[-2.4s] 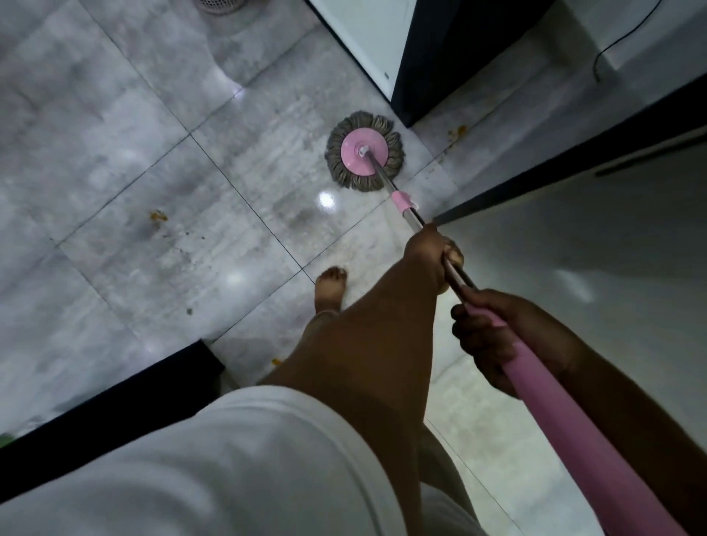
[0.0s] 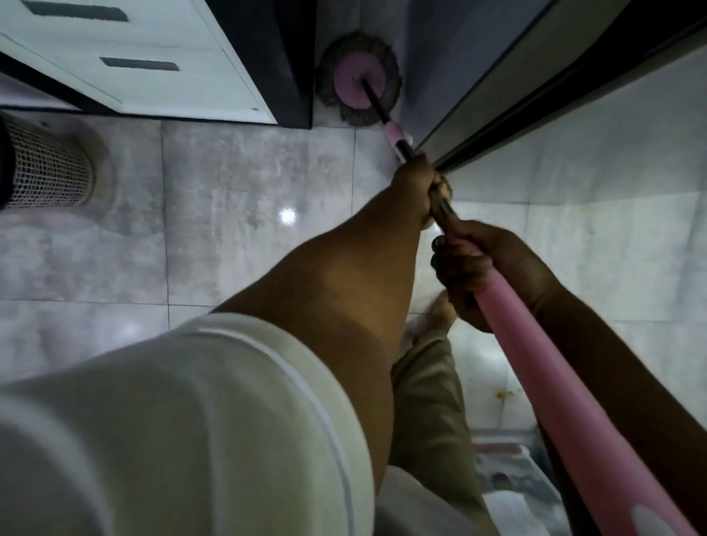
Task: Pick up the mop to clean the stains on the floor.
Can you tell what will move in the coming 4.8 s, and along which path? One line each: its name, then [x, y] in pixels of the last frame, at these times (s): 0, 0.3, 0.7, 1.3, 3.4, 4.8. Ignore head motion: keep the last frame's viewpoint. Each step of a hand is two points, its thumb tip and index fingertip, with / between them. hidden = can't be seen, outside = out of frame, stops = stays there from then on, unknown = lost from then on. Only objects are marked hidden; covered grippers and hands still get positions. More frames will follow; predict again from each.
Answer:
pink spin mop: [405, 149] [420, 234] [390, 305] [171, 268] [339, 460] outside
left hand: [424, 160]/[427, 176] [447, 235]/[456, 260] [416, 281]/[425, 311] [221, 230]/[229, 249] [333, 388]/[355, 403] [214, 515]/[229, 521]
right hand: [448, 220]/[455, 241] [471, 327]/[483, 359] [455, 409]/[485, 442] [215, 320]/[231, 334] [422, 496]/[449, 494] outside

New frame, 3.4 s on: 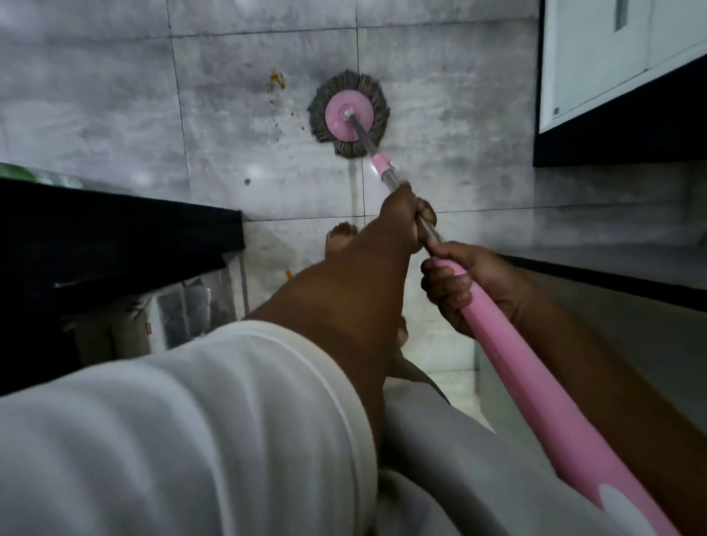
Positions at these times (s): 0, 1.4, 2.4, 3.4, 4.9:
pink spin mop: [392, 181] [204, 65] [364, 307] [236, 229] hidden
left hand: [411, 181]/[417, 199] [234, 70]/[241, 85] [393, 286]/[401, 309] [263, 214]/[271, 234] unknown
right hand: [425, 247]/[439, 268] [228, 109]/[243, 111] [418, 393]/[435, 411] [274, 282]/[276, 300] unknown

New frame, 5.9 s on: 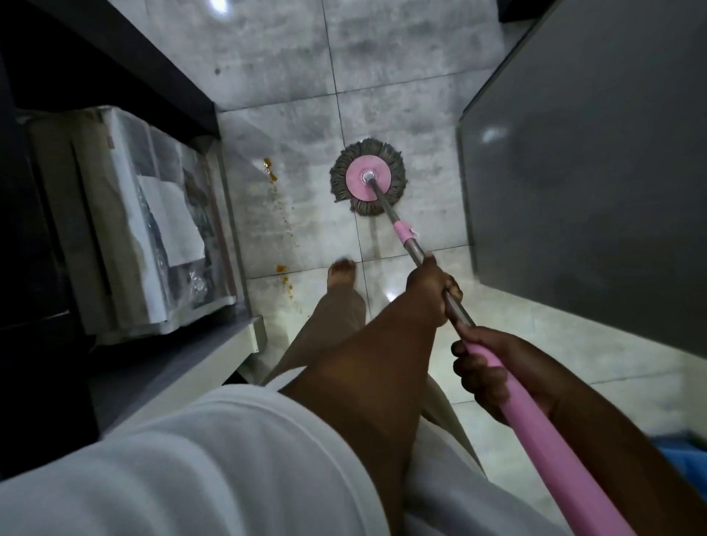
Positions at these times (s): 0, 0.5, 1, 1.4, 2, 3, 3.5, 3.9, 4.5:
pink spin mop: [415, 252] [311, 139] [260, 171] [340, 287] [386, 337] [295, 350] [390, 516] [342, 447] [274, 411]
left hand: [435, 251]/[442, 275] [339, 143]/[346, 156] [286, 169]/[294, 186] [359, 272]/[368, 294] [404, 316]/[412, 345] [318, 323]/[325, 349] [408, 470]/[417, 508] [367, 414]/[377, 450] [292, 368]/[300, 397]
right hand: [454, 328]/[464, 348] [338, 187]/[351, 199] [287, 226]/[302, 237] [375, 351]/[392, 375] [417, 420]/[428, 441] [320, 419]/[337, 446] outside outside [291, 471]/[308, 506]

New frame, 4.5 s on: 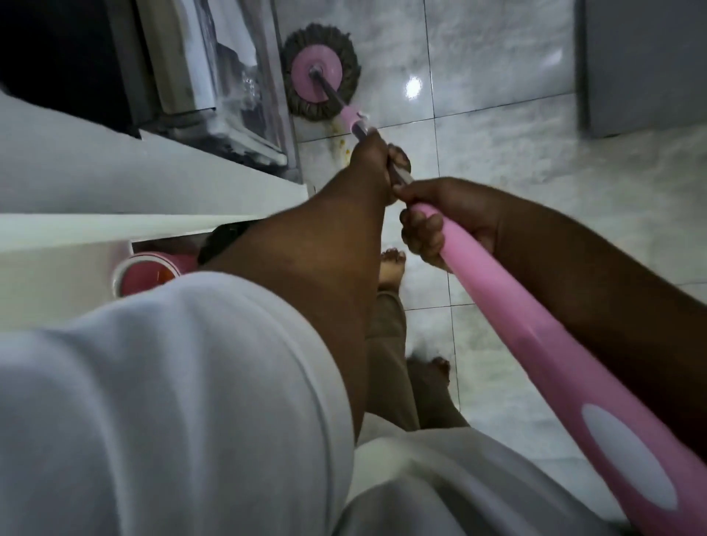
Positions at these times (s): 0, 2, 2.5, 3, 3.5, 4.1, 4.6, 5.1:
pink spin mop: [361, 132] [422, 329] [462, 500] outside [412, 395] outside outside [556, 458]
left hand: [375, 126]/[389, 150] [427, 300]/[451, 335] [470, 452]/[476, 485] [515, 502]/outside [424, 352]/[430, 387] [451, 495]/outside outside [542, 418]/[540, 453]
right hand: [388, 198]/[421, 217] [441, 417]/[461, 456] outside outside [422, 479]/outside outside outside outside

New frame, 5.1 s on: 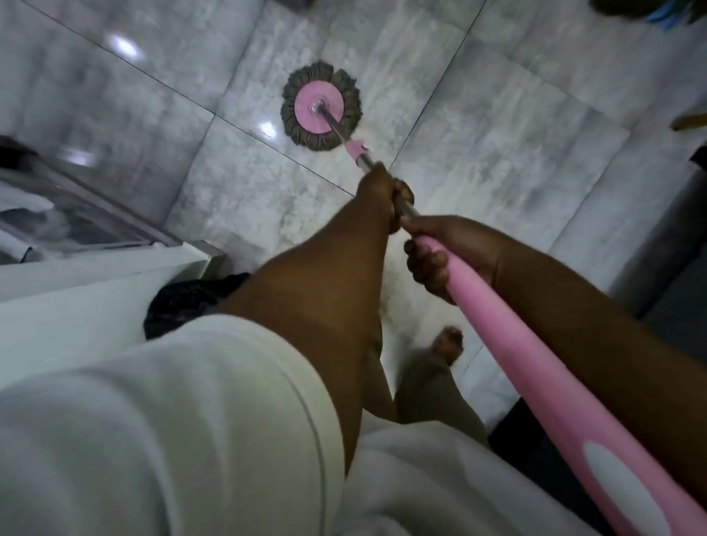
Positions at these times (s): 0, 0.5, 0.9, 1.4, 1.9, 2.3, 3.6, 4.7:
pink spin mop: [366, 164] [428, 261] [493, 382] [516, 238] [570, 257] [541, 428] [640, 380] [303, 431]
left hand: [383, 165]/[393, 182] [442, 256]/[449, 282] [494, 370]/[499, 408] [514, 238]/[518, 268] [558, 256]/[559, 287] [532, 419]/[526, 453] [597, 381]/[598, 412] [334, 400]/[336, 435]
right hand: [398, 222]/[415, 244] [455, 350]/[470, 385] [516, 516]/outside [541, 317]/[538, 347] [592, 339]/[576, 366] outside [654, 502]/[637, 533] [311, 532]/outside

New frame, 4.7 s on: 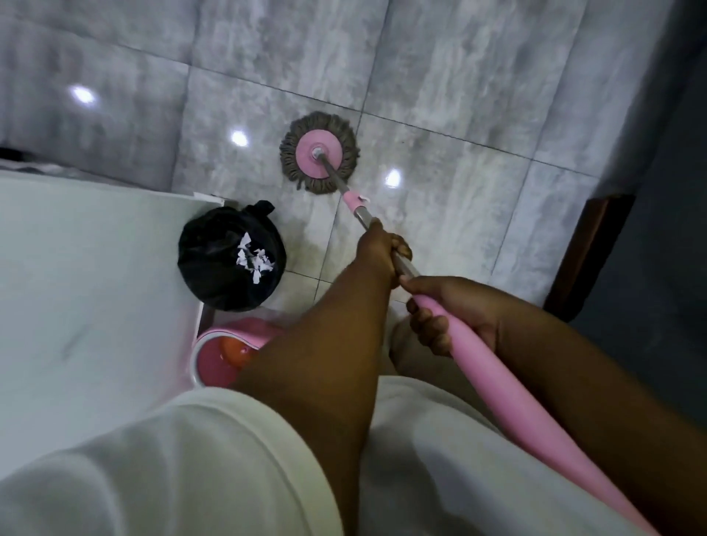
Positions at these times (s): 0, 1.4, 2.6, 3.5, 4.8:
pink spin mop: [365, 218] [563, 323] [682, 72] outside outside
left hand: [384, 216]/[395, 237] [553, 323]/[550, 336] [629, 102]/[599, 107] outside unknown
right hand: [399, 284]/[417, 308] [624, 403]/[642, 449] outside outside outside

